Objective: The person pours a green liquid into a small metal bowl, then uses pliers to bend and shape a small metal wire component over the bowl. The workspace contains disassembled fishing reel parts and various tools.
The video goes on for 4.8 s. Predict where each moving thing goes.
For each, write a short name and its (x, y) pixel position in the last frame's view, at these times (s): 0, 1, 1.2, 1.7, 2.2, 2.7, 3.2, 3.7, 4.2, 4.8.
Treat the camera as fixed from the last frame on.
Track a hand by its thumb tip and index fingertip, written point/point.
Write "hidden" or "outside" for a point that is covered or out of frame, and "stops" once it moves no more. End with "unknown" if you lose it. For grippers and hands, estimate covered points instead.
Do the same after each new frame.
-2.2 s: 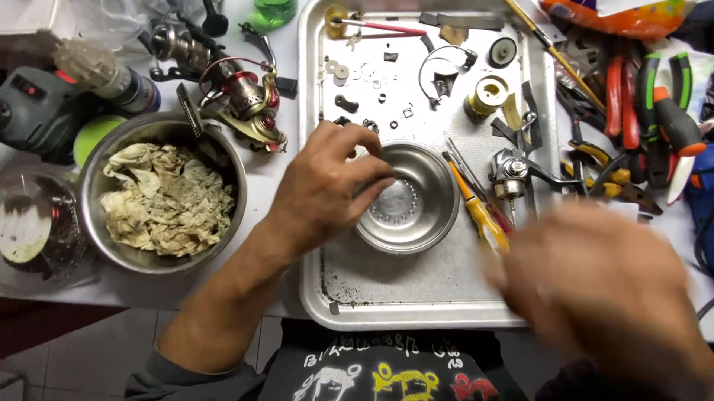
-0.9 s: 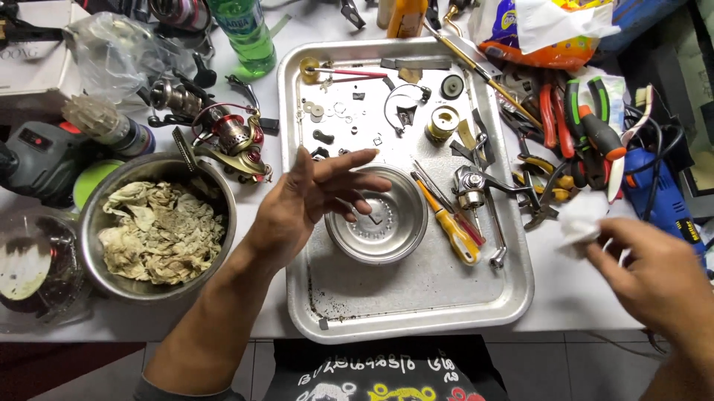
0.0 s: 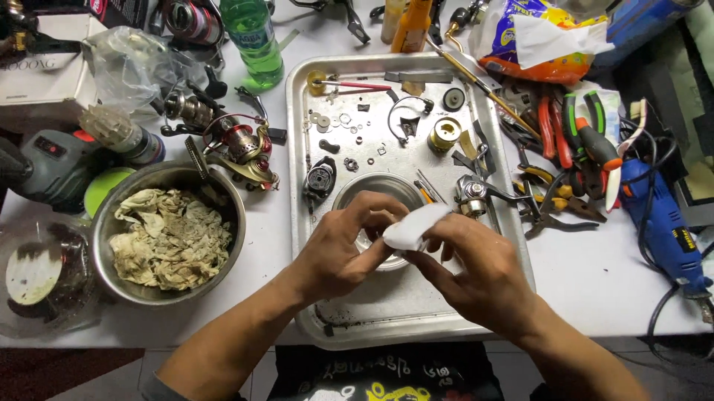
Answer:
green plastic bottle: (254, 39) (254, 39) (250, 33) (361, 3) (468, 236) (459, 229) (459, 195) (468, 197) (472, 207) (452, 220)
blue bottle cap: hidden outside outside (331, 71) (478, 205) (485, 202) (482, 163) (499, 168) (488, 173) (350, 149)
white tissue: (415, 226) (549, 214) (570, 212) stops
left hand: (399, 243)/(404, 212) (325, 176)/(306, 139) (264, 150)/(263, 107) (269, 153)/(243, 124) (434, 218)/(444, 155) (481, 223)/(493, 180) (503, 181)/(461, 160) (519, 189)/(478, 135) (499, 202)/(510, 146) (363, 165)/(360, 139)
right hand: (410, 256)/(425, 239) (284, 70)/(292, 3) (236, 56)/outside (328, 21)/outside (466, 269)/(453, 216) (447, 258)/(438, 194) (434, 216)/(464, 165) (437, 218)/(469, 180) (441, 221)/(477, 163) (431, 252)/(448, 192)

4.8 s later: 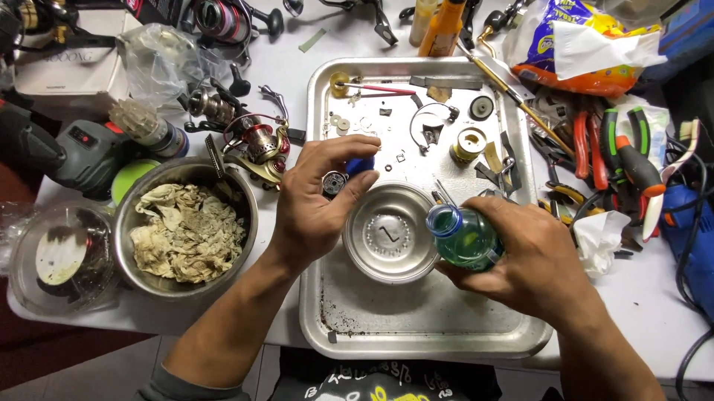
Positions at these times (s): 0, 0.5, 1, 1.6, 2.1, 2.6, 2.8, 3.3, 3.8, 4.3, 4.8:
green plastic bottle: (466, 238) (455, 243) (455, 241) (467, 230) (464, 221) (476, 234) (495, 270) (426, 208) (275, 25) (274, 49) (276, 56)
blue bottle cap: (359, 164) (346, 163) (343, 165) (395, 201) (460, 199) (498, 194) (514, 201) (425, 124) (315, 48) (260, 10) hidden
left hand: (375, 177)/(373, 150) (364, 179)/(362, 147) (368, 180)/(363, 150) (418, 221)/(415, 175) (488, 214)/(482, 175) (497, 202)/(510, 159) (484, 194)/(514, 149) (365, 121)/(394, 20) (258, 152)/(258, 130) (344, 178)/(339, 175) (386, 226)/(389, 227)
right hand: (440, 270)/(465, 208) (438, 278)/(458, 213) (436, 277)/(453, 210) (435, 267)/(464, 187) (433, 236)/(464, 183) (463, 260)/(464, 196) (519, 281)/(440, 193) (463, 220)/(396, 139) (243, 29)/(260, 0) (253, 73)/(276, 1) (429, 176)/(443, 152)

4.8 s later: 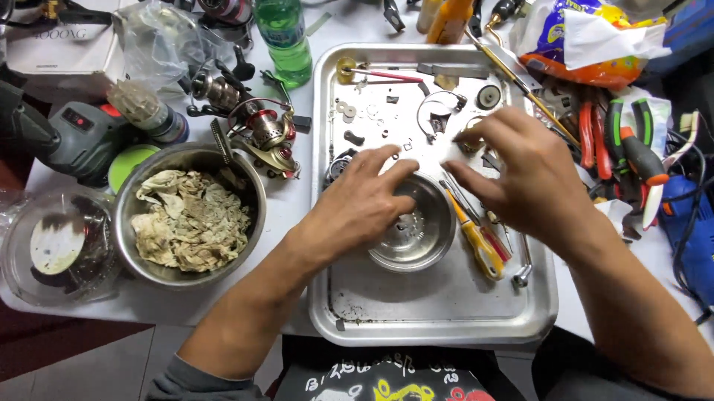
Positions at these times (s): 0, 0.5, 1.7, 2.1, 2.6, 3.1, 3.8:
small bent metal wire: (399, 227) hidden (413, 219) (413, 221) (411, 225) (411, 223) (415, 215)
left hand: (398, 214)/(400, 215) (412, 211)/(389, 225) (412, 219)/(406, 209) (410, 221)/(410, 213) (406, 229)/(405, 219) (403, 228)/(408, 214) (415, 219)/(410, 210)
right hand: (446, 162)/(460, 138) (515, 177)/(530, 165) (422, 223)/(423, 212) (423, 224)/(420, 217) (422, 232)/(419, 222) (420, 230)/(421, 221) (423, 217)/(428, 210)

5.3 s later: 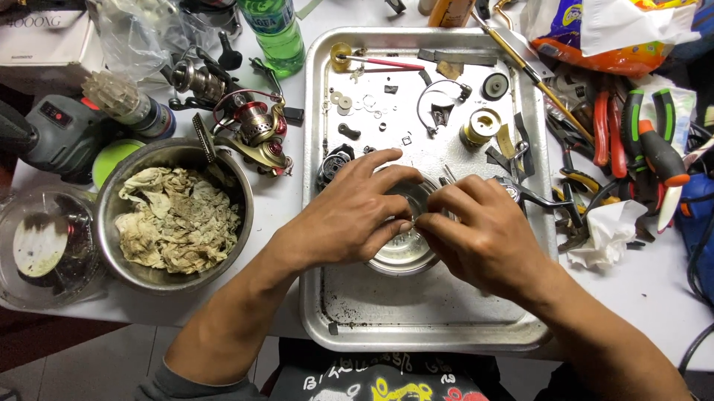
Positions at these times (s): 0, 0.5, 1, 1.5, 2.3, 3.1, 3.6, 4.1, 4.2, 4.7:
small bent metal wire: (413, 222) (425, 229) (422, 220) (414, 221) hidden (400, 227) (399, 235) (397, 243) (397, 242) (399, 234)
left hand: (405, 230)/(405, 221) (421, 229)/(418, 225) (414, 219)/(416, 212) (391, 219)/(389, 201) (414, 219)/(401, 227) (393, 224)/(380, 226) (387, 230)/(373, 234) (387, 230)/(377, 237) (387, 231)/(377, 238) (389, 235)/(372, 235)
right hand: (417, 226)/(422, 221) (430, 232)/(439, 237) (430, 228)/(435, 231) (417, 226)/(418, 217) (432, 211)/(433, 190) (433, 210)/(446, 187) (442, 205)/(438, 162) (441, 202)/(440, 159) (441, 202)/(440, 158) (425, 223)/(428, 190)

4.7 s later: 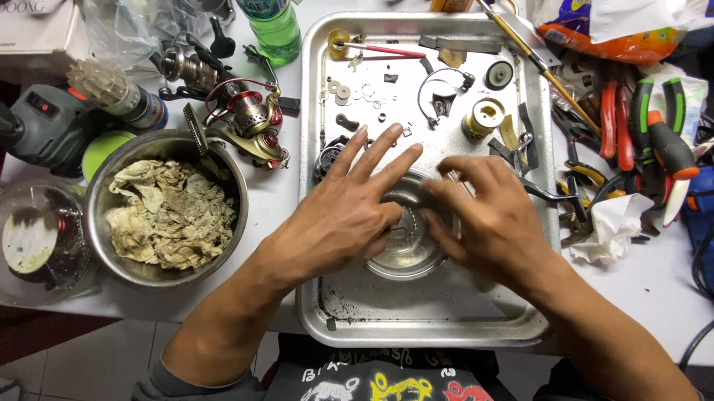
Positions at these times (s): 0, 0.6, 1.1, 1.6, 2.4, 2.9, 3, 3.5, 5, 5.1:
small bent metal wire: (398, 228) (402, 229) (406, 228) (403, 232) (403, 223) (392, 217) (391, 217) (393, 218) (400, 210) (403, 212)
left hand: (389, 229)/(371, 229) (394, 241)/(392, 221) (389, 229)/(393, 215) (397, 239)/(401, 227) (391, 222)/(387, 213) (381, 214)/(373, 206) (381, 213)/(372, 205) (382, 217)/(374, 209) (388, 210)/(382, 206) (389, 213)/(385, 207)
right hand: (426, 216)/(429, 183) (411, 232)/(417, 220) (408, 241)/(411, 219) (407, 242)/(412, 230) (400, 238)/(411, 212) (418, 222)/(412, 209) (417, 230)/(421, 208) (609, 227)/(650, 219) (610, 244)/(620, 231) (609, 250)/(624, 241)

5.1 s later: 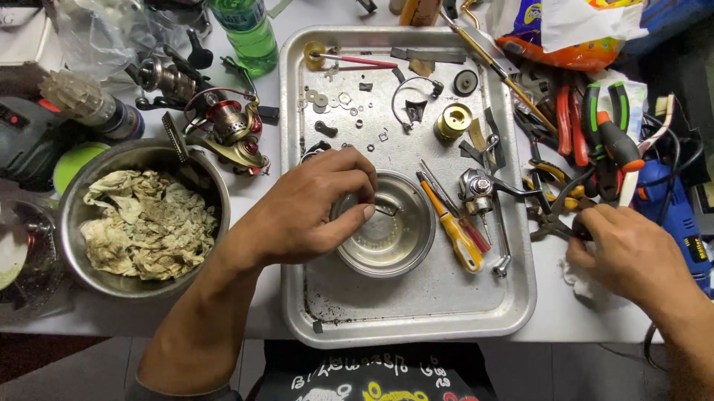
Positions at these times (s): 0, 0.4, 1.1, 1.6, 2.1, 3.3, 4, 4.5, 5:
white tissue: (585, 281) (590, 256) (627, 231) (562, 245) stops
small bent metal wire: (385, 211) (390, 207) (394, 197) (398, 196) (402, 175) (387, 159) (395, 171) (398, 170) (395, 177)
black pliers: (557, 214) (623, 202) (662, 134) (710, 135) (703, 168) (426, 188) stops
left hand: (371, 212)/(367, 208) (374, 207)/(371, 207) (374, 200)/(375, 201) (378, 199)/(380, 200) (384, 188)/(378, 195) (375, 178)/(371, 183) (389, 185)/(385, 186) (392, 184)/(390, 185) (385, 181)/(395, 195)
right hand: (574, 242)/(586, 233) (628, 230)/(631, 217) (692, 172)/(655, 162) (689, 178)/(672, 169) (660, 183)/(617, 140) (427, 204)/(439, 228) (425, 210)/(442, 222) (426, 208)/(446, 222) (425, 215)/(449, 219)

